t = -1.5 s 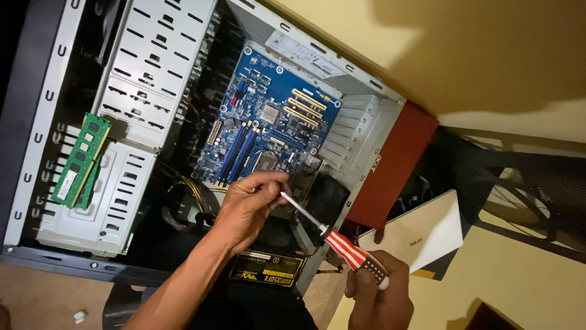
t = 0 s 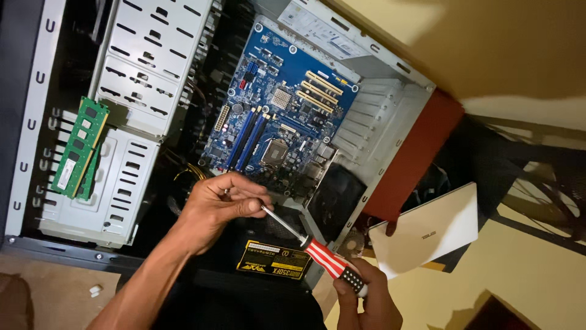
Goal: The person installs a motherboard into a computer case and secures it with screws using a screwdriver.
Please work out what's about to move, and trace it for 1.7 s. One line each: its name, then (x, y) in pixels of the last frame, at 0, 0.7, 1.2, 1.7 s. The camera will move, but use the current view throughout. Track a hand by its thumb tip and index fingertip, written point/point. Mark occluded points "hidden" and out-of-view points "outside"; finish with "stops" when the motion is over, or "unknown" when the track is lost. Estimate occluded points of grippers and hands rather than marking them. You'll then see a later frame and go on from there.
screwdriver with stars-and-stripes handle: (320, 253) (319, 251) (324, 242) (340, 192)
small silver screw: (263, 206) (263, 204) (277, 196) (294, 147)
left hand: (260, 208)/(263, 194) (260, 210)/(262, 194) (265, 191)/(275, 172) (213, 151)/(211, 160)
right hand: (341, 277)/(348, 262) (334, 277)/(352, 257) (331, 260)/(334, 236) (345, 211)/(351, 186)

